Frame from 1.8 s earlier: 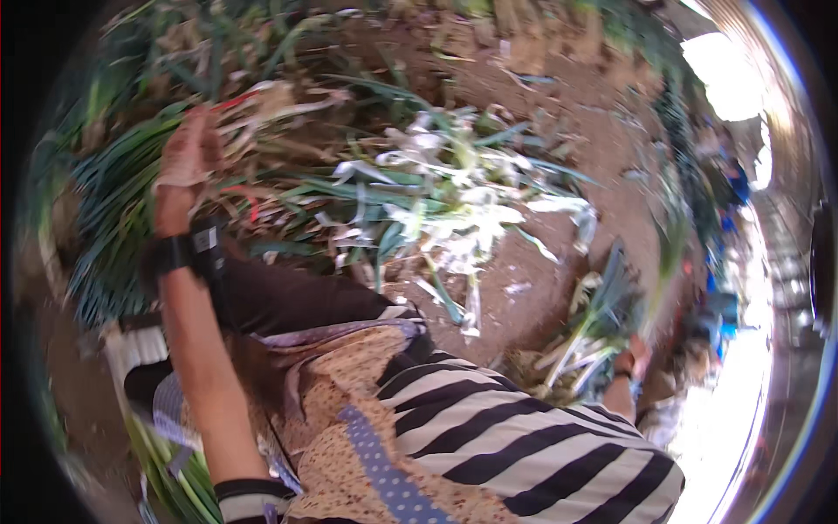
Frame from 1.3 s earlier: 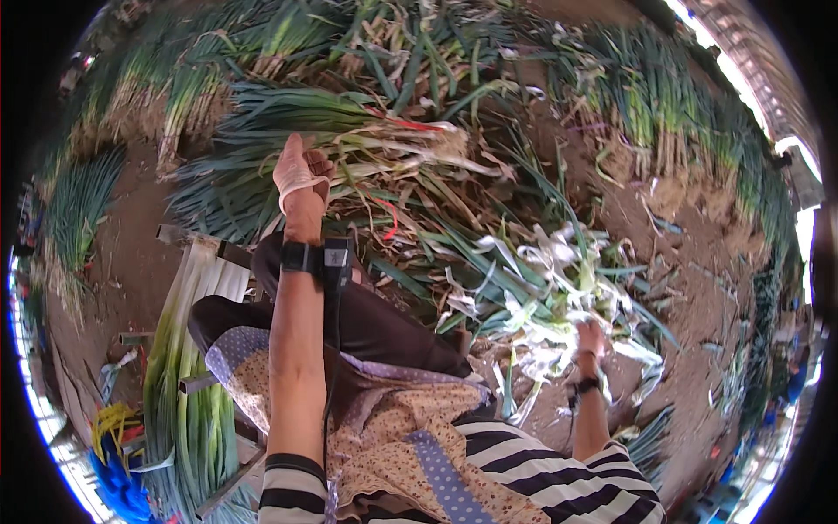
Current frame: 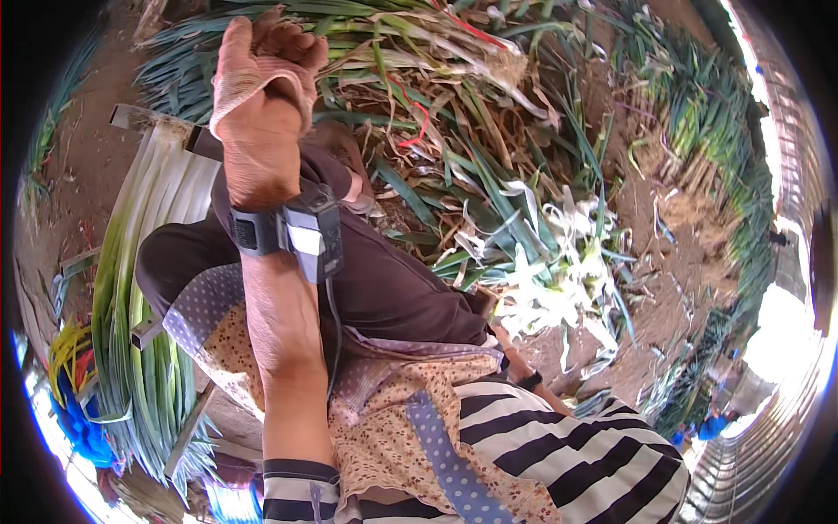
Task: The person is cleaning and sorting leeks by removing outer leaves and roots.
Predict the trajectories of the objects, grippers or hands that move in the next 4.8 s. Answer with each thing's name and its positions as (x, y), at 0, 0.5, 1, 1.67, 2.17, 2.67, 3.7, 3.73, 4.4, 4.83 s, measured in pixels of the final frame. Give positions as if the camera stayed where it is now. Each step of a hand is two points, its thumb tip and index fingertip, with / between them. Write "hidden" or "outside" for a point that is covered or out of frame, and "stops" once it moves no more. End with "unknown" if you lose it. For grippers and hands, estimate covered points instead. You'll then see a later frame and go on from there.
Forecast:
leek with long green leaves: hidden hidden hidden hidden hidden hidden (322, 33) (320, 27) (273, 40) (274, 54)
left hand: (242, 24)/(278, 17) (266, 22)/(303, 20) (281, 19)/(320, 18) (275, 17)/(316, 16) (193, 57)/(223, 46) (193, 45)/(222, 38) (243, 13)/(264, 29) (238, 8)/(265, 20) (183, 9)/outside (151, 36)/(180, 25)
right hand: (484, 335)/(481, 330) (527, 362)/(524, 359) (527, 357)/(525, 355) (524, 337)/(522, 336) (490, 313)/(489, 314) (481, 109)/(484, 105) (464, 146)/(482, 136) (460, 149)/(479, 138) (457, 23)/(421, 27) (499, 219)/(505, 218)

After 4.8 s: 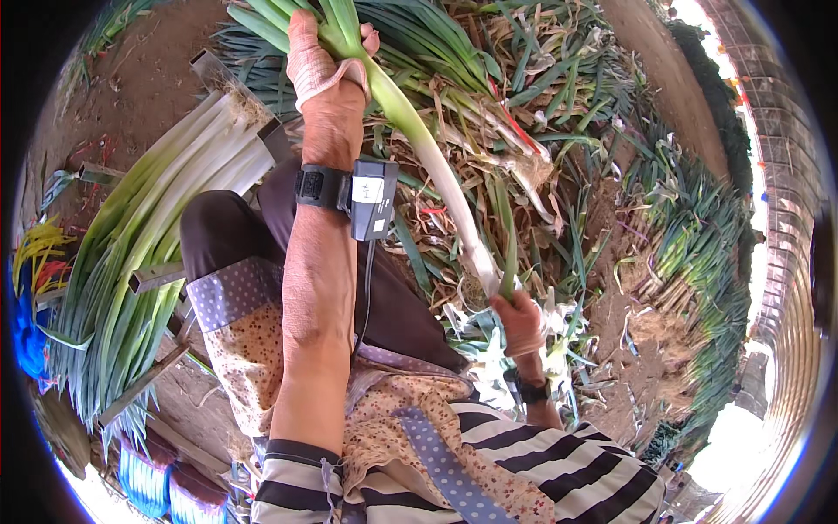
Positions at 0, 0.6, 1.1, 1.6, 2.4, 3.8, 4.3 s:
leek with long green leaves: (386, 94) (405, 75) (388, 105) (397, 94) (430, 66) (390, 94) (362, 91)
left hand: (306, 11)/(328, 18) (344, 16)/(366, 15) outside/(361, 12) outside/(371, 17) (407, 39)/(416, 37) (357, 17)/(418, 34) (303, 12)/(367, 19)
right hand: (496, 300)/(501, 300) (494, 210)/(512, 190) (448, 252)/(445, 231) (519, 255)/(547, 235) (470, 201)/(495, 189) (474, 162)/(479, 130) (470, 253)/(461, 265)

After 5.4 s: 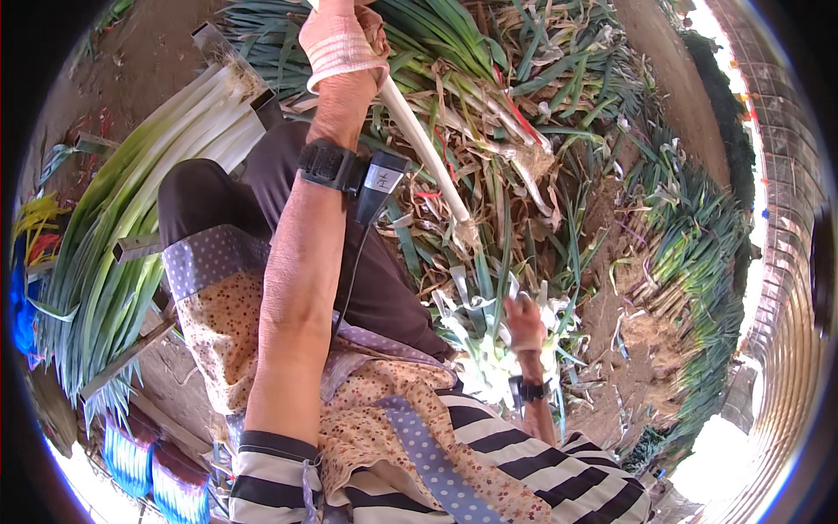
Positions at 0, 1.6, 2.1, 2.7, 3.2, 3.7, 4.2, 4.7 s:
leek with long green leaves: (373, 68) (133, 169) (136, 152) hidden hidden hidden hidden hidden
thick curved leek: hidden hidden hidden hidden (404, 78) (434, 84) (539, 120) (521, 121)
left hand: outside (86, 178)/(83, 175) (115, 149)/(133, 161) outside/(415, 3) (374, 12)/(405, 33) (358, 14)/(387, 29) (467, 75)/(474, 110) (461, 63)/(483, 93)
right hand: (493, 305)/(506, 300) (452, 333)/(462, 325) (444, 330)/(452, 326) (482, 161)/(489, 163) (483, 128)/(495, 125) (466, 163)/(462, 161) (611, 297)/(636, 287) (536, 296)/(567, 305)

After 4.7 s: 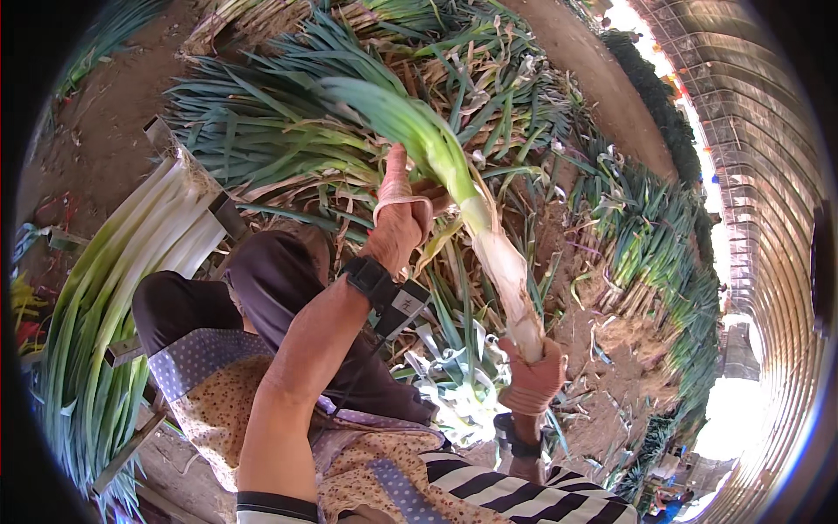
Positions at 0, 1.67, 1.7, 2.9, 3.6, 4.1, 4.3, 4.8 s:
thick curved leek: (461, 186) (352, 138) (347, 137) (344, 158) (319, 146) (308, 140) (320, 139) (312, 124)
left hand: (399, 141)/(423, 162) (292, 82)/(324, 80) (295, 82)/(328, 81) (266, 81)/(281, 84) (295, 80)/(296, 96) (296, 86)/(297, 103) (301, 90)/(302, 106) (290, 84)/(301, 101)
right hand: (503, 341)/(534, 343) (433, 242)/(450, 216) (413, 224)/(430, 195) (425, 307)/(450, 273) (466, 386)/(459, 379) (459, 323)/(494, 285) (433, 304)/(441, 285) (503, 386)/(519, 363)

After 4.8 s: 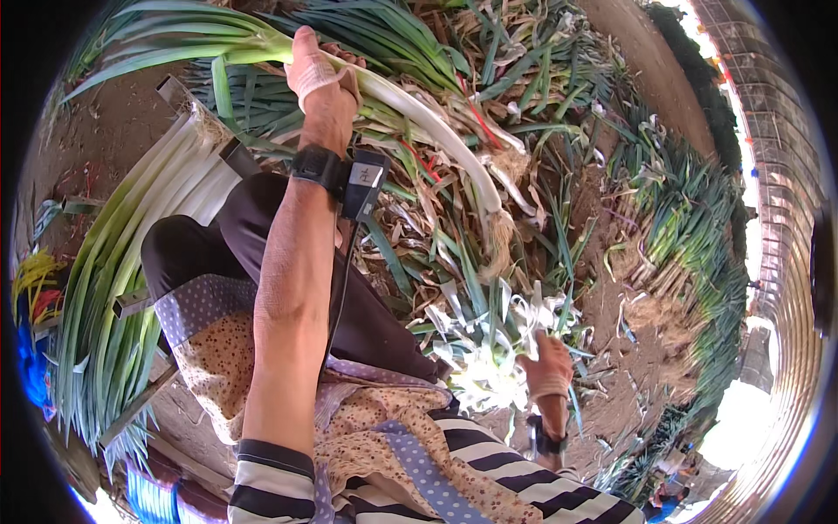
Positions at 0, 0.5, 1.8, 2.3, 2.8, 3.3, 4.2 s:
thick curved leek: (334, 68) (378, 82) (112, 237) (56, 245) (118, 240) (114, 240) (118, 232)
left hand: (310, 30)/(323, 46) (356, 41)/(385, 52) (129, 75)/(180, 29) unknown
right hand: (524, 354)/(543, 332) (462, 240)/(491, 228) (580, 339)/(573, 340) (254, 107)/(260, 70) (224, 129)/(224, 114) (218, 124)/(217, 120) (212, 110)/(217, 107)

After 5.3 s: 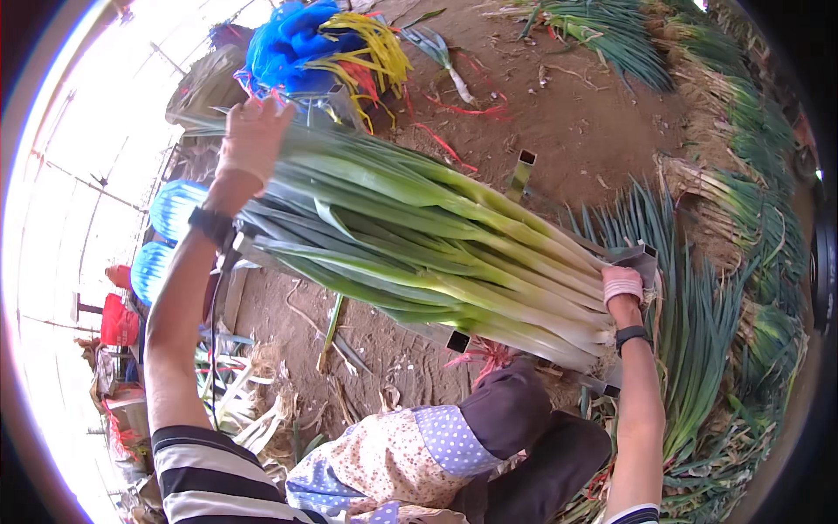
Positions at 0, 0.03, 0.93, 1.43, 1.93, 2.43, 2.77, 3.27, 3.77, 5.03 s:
thick curved leek: (445, 183) (445, 185) (451, 184) (482, 200) (514, 217) hidden hidden hidden hidden hidden
leek with dry outer skin: hidden hidden hidden hidden hidden hidden (661, 475) (655, 462) outside hidden
left hand: (269, 131)/(288, 104) (285, 145)/(304, 118) (240, 231)/(239, 219) (432, 207)/(429, 169) (428, 200)/(425, 167) (707, 454)/(713, 439) (691, 452)/(683, 458) (700, 422)/(693, 431) (694, 462)/(686, 472) (680, 512)/(674, 509)
right hand: (614, 277)/(613, 278) (614, 277)/(614, 278) (613, 279)/(614, 281) (616, 275)/(616, 277) (660, 430)/(657, 427) (546, 509)/(543, 511) (612, 475)/(614, 478) (579, 469)/(585, 474) outside outside

